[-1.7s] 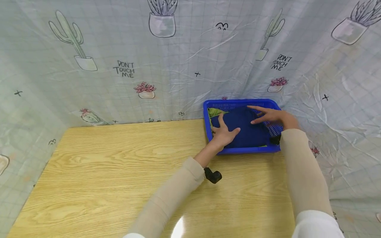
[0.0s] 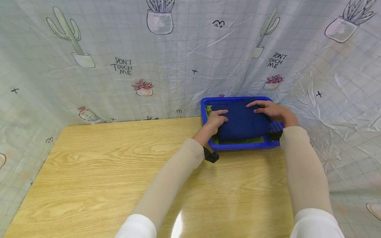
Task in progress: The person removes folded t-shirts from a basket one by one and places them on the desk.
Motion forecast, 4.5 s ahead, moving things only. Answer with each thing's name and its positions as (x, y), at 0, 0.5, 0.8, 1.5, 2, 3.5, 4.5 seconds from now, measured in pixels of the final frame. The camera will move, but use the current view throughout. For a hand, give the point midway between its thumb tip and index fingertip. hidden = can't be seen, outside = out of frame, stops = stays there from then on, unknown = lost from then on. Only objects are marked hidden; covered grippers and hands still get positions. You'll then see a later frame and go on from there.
folded navy blue t-shirt: (241, 120) (246, 123) (247, 120) (241, 114) (236, 108) (198, 105) (162, 112)
left hand: (227, 116) (229, 121) (230, 118) (224, 106) (221, 102) (182, 98) (145, 106)
right hand: (249, 109) (248, 113) (250, 109) (250, 102) (249, 98) (217, 94) (180, 104)

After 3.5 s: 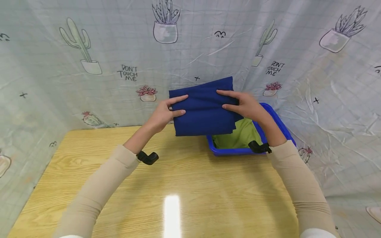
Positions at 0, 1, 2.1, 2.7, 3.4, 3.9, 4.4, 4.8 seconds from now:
folded navy blue t-shirt: (204, 109) (168, 116) (133, 123) (124, 130) (127, 139) (128, 139) stops
left hand: (185, 103) (150, 110) (116, 118) (106, 125) (109, 135) (111, 134) (111, 133) (131, 130)
right hand: (219, 99) (184, 108) (148, 118) (137, 124) (141, 132) (141, 132) (143, 131) (162, 133)

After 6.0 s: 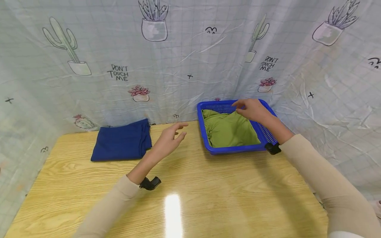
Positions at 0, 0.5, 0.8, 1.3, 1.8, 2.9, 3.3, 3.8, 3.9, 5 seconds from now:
folded lime green t-shirt: (230, 130) (230, 130) (230, 130) (230, 130) (232, 128) (243, 123) (244, 123) (245, 122) (245, 121) (244, 115)
left hand: (187, 128) (211, 115) (220, 109) (226, 112) (228, 119) (227, 124) (235, 122) (230, 117) (230, 117) (230, 102)
right hand: (234, 108) (239, 104) (241, 107) (241, 117) (236, 120) (254, 112) (252, 113) (252, 112) (252, 111) (253, 101)

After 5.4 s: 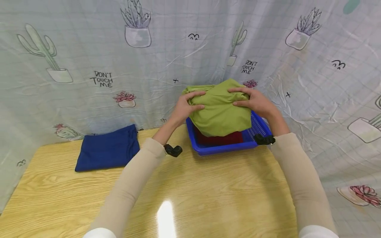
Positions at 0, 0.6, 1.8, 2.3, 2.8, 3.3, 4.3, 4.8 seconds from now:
folded lime green t-shirt: (220, 109) (199, 102) (159, 117) (136, 129) (121, 143) (102, 164) (80, 194) (75, 192)
left hand: (204, 99) (180, 94) (137, 108) (114, 120) (103, 136) (81, 158) (64, 182) (57, 179)
right hand: (229, 96) (216, 93) (182, 99) (159, 108) (143, 124) (119, 149) (101, 182) (93, 180)

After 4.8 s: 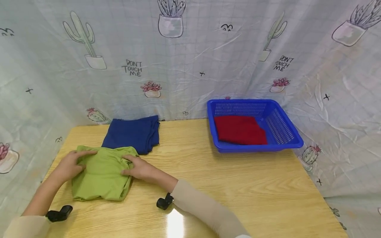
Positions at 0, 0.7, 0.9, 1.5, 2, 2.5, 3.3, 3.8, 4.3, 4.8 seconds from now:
left hand: (88, 159) (134, 135) (147, 131) (183, 121) (210, 110) (225, 102) (229, 117) (226, 122) stops
right hand: (119, 164) (171, 144) (186, 137) (220, 119) (237, 110) (248, 101) (250, 124) (248, 129) (241, 127) (243, 125)

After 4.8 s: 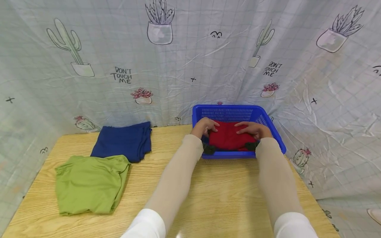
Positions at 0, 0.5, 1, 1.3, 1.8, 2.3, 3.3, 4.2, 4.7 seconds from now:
folded red t-shirt: (230, 136) (235, 126) (237, 116) (233, 116) (225, 119) (217, 122) (200, 127) (177, 138) (168, 150)
left hand: (218, 128) (220, 121) (220, 109) (216, 108) (207, 111) (198, 115) (178, 119) (154, 131) (145, 143)
right hand: (235, 129) (242, 118) (245, 107) (243, 107) (237, 109) (230, 113) (213, 117) (192, 129) (182, 141)

